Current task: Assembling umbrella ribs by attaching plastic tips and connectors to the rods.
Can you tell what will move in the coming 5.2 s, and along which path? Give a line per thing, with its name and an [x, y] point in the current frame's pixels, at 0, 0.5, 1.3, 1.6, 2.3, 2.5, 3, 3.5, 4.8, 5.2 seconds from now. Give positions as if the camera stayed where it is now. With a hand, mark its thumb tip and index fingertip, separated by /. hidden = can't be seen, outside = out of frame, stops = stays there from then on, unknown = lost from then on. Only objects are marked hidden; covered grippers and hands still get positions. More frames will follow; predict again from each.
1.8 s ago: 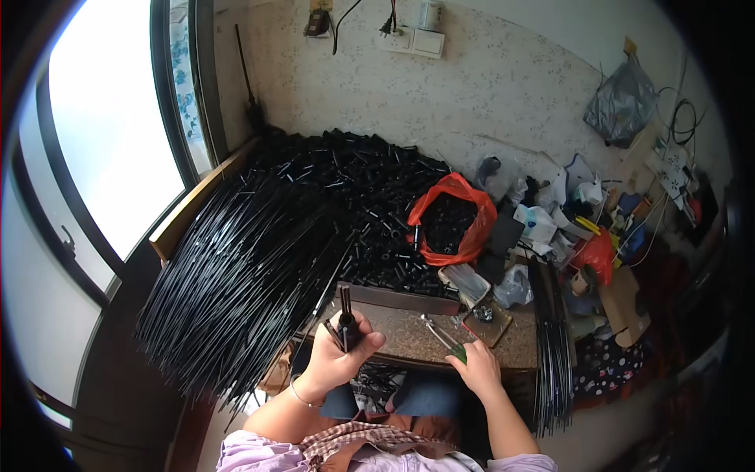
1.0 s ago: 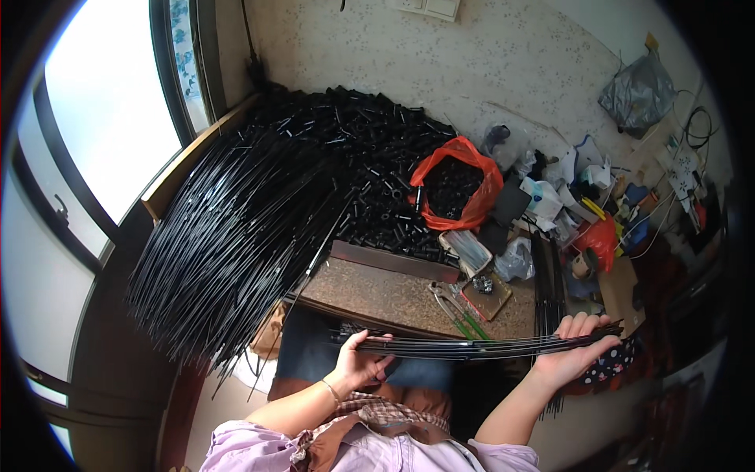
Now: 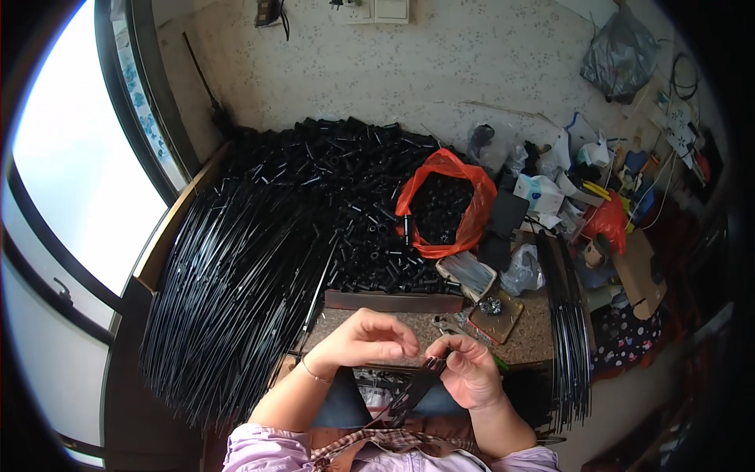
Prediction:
bundle of black umbrella ribs: [415, 389] [451, 354] [375, 421] [373, 427] [396, 386] [397, 387] [383, 400] [381, 422] [366, 406] [348, 381]
green-handled pliers: [467, 339] [467, 339] [467, 339] [467, 339] [467, 339] [467, 339] [467, 339] [467, 339] [467, 339] [435, 369]
black plastic ring connector: hidden hidden [375, 385] [378, 393] [419, 361] [420, 363] [406, 383] [383, 385] [343, 390] [346, 363]
left hand: [404, 351]/[411, 347] [441, 221]/[442, 215] [361, 391]/[366, 373] [363, 398]/[374, 384] [399, 373]/[395, 366] [400, 369]/[395, 362] [413, 391]/[397, 369] [393, 396]/[390, 371] [378, 395]/[367, 397] [341, 344]/[386, 338]
right hand: [455, 359]/[436, 350] [490, 331]/[478, 319] [397, 392]/[393, 377] [394, 403]/[394, 386] [420, 373]/[416, 350] [424, 373]/[422, 348] [422, 388]/[412, 374] [391, 389]/[402, 379] [454, 375]/[463, 350] [449, 407]/[453, 397]

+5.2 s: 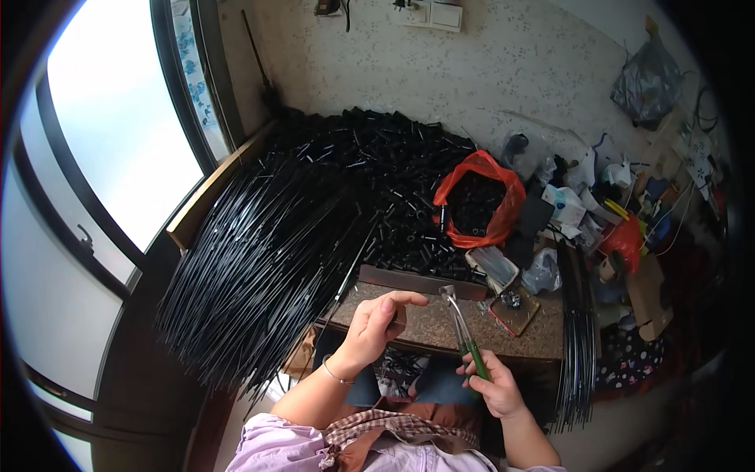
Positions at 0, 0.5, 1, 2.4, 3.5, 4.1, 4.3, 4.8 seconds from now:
bundle of black umbrella ribs: [387, 336] [376, 350] [375, 343] [376, 347] [388, 350] [412, 338] [423, 341] [420, 348]
green-handled pliers: [465, 335] [447, 358] [434, 358] [424, 351] [423, 367] [500, 300] [503, 288] [528, 278]
black plastic ring connector: [388, 319] [377, 328] [376, 318] [379, 317] [396, 323] [395, 318] [411, 325] [412, 330]
left hand: [390, 297]/[424, 302] [375, 305]/[410, 303] [405, 314]/[415, 304] [423, 359]/[409, 296] [435, 340]/[425, 303] [437, 338]/[428, 303] [449, 344]/[440, 310] [449, 346]/[445, 316]
right hand: [468, 381]/[472, 373] [491, 389]/[492, 372] [456, 376]/[471, 339] [444, 380]/[452, 354] [446, 407]/[429, 381] [480, 332]/[485, 329] [508, 310]/[514, 299] [508, 305]/[516, 298]

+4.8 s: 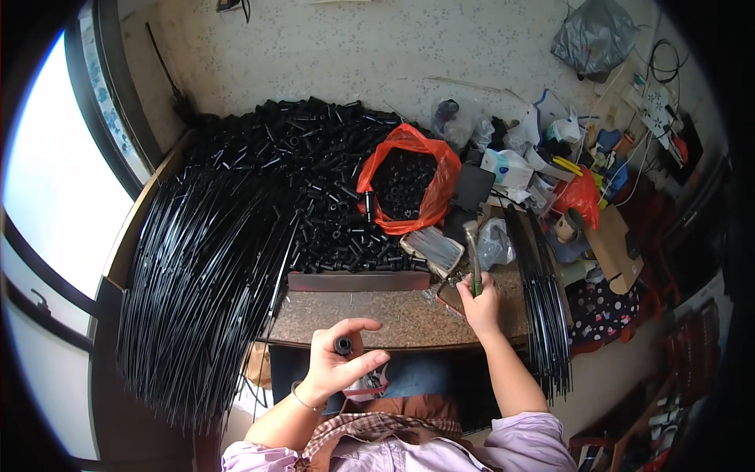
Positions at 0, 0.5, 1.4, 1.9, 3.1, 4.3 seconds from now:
bundle of black umbrella ribs: [356, 363] [365, 380] [319, 377] [328, 369] [283, 371] [179, 292]
green-handled pliers: [474, 261] [461, 335] [378, 390] [392, 378] [411, 316] [403, 332]
black plastic ring connector: [343, 346] [379, 362] [317, 349] [330, 348] [275, 361] hidden
left hand: [388, 357]/[379, 324] [421, 376]/[400, 322] [360, 382]/[343, 314] [367, 350]/[352, 329] [299, 373]/[305, 324] [180, 288]/[177, 286]
right hand: [459, 287]/[466, 280] [400, 370]/[418, 348] [397, 414]/[386, 400] [414, 399]/[403, 370] [417, 334]/[431, 317] [546, 300]/[553, 294]

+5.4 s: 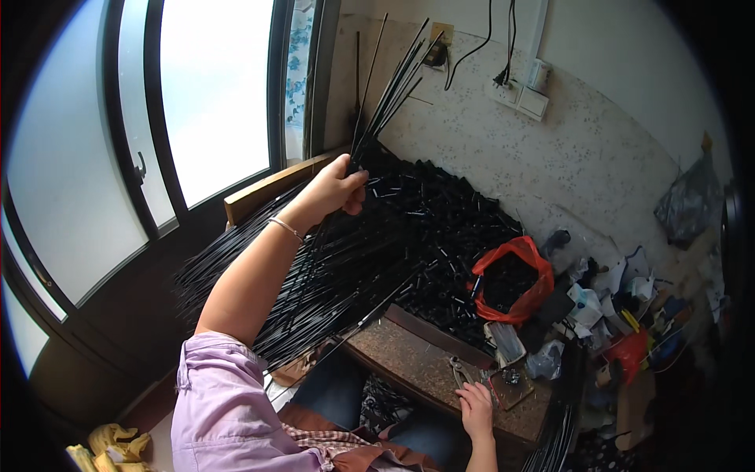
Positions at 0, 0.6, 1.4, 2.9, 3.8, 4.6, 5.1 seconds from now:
bundle of black umbrella ribs: [353, 171] [474, 284] [402, 279] [470, 319] [453, 313] [461, 316] [437, 388]
left hand: [368, 173]/[359, 179] [484, 301]/[476, 280] [420, 271]/[418, 283] [478, 317]/[485, 319] [440, 316]/[448, 328] [478, 320]/[484, 320] [414, 419]/[428, 416]
right hand: [463, 399]/[460, 392] [448, 397]/[469, 376] [437, 364]/[429, 356] [414, 400]/[433, 375] [458, 357]/[448, 359] [411, 385]/[430, 369] [488, 329]/[449, 332]

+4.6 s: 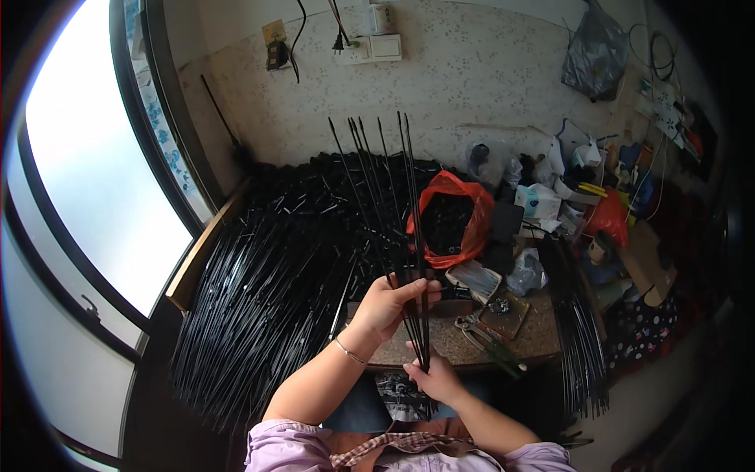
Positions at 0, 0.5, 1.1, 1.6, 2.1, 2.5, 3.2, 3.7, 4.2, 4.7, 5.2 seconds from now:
bundle of black umbrella ribs: [408, 283] [431, 356] [413, 353] [417, 351] [407, 337] [402, 326] [396, 310] [393, 321] [395, 325] [393, 328] [405, 342]
thin metal wire: hidden hidden hidden hidden hidden hidden hidden [438, 296] [440, 334] [428, 342] hidden
left hand: [421, 282]/[429, 278] [426, 394]/[438, 385] [416, 383]/[436, 363] [417, 385]/[436, 372] [424, 376]/[436, 356] [429, 368]/[436, 354] [423, 348]/[433, 335] [424, 336]/[430, 327] [431, 344]/[434, 334] [437, 359]/[440, 343] [417, 376]/[421, 331]
right hand: [404, 367]/[414, 343] [446, 278]/[414, 299] [465, 306]/[431, 320] [438, 298]/[439, 294] [418, 364]/[413, 354] [411, 350]/[399, 331] [474, 282]/[475, 279] [456, 302]/[454, 298] [455, 342]/[444, 329] [444, 345]/[433, 334] [423, 407]/[406, 401]

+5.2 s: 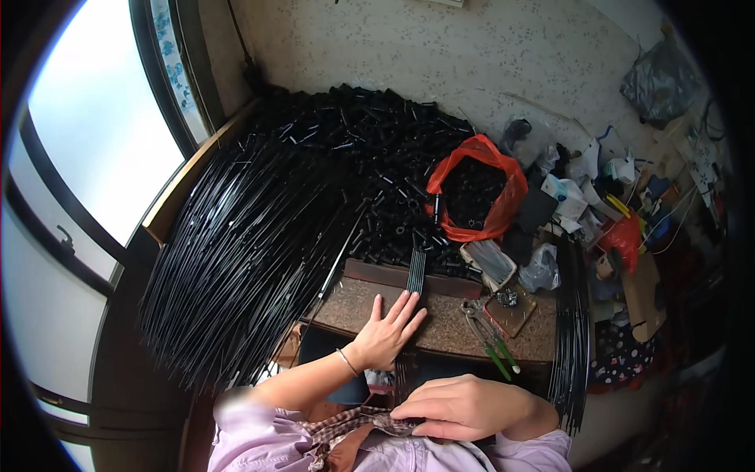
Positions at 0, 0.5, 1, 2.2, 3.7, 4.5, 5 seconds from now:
bundle of black umbrella ribs: [409, 324] [399, 330] [399, 333] [400, 329] [400, 338] stops
thin metal wire: hidden hidden [424, 276] [429, 276] [429, 279] [424, 276] [409, 290]
left hand: [408, 357]/[424, 310] [380, 381]/[406, 330] [388, 367]/[408, 330] [385, 375]/[410, 330] [378, 384]/[408, 338] [384, 389]/[409, 337] [396, 390]/[411, 344]
right hand: [426, 415]/[410, 407] [487, 268]/[488, 266] [436, 281]/[430, 277] [448, 287]/[442, 282] [444, 281]/[438, 279] [437, 277]/[433, 274] [402, 397]/[382, 378]

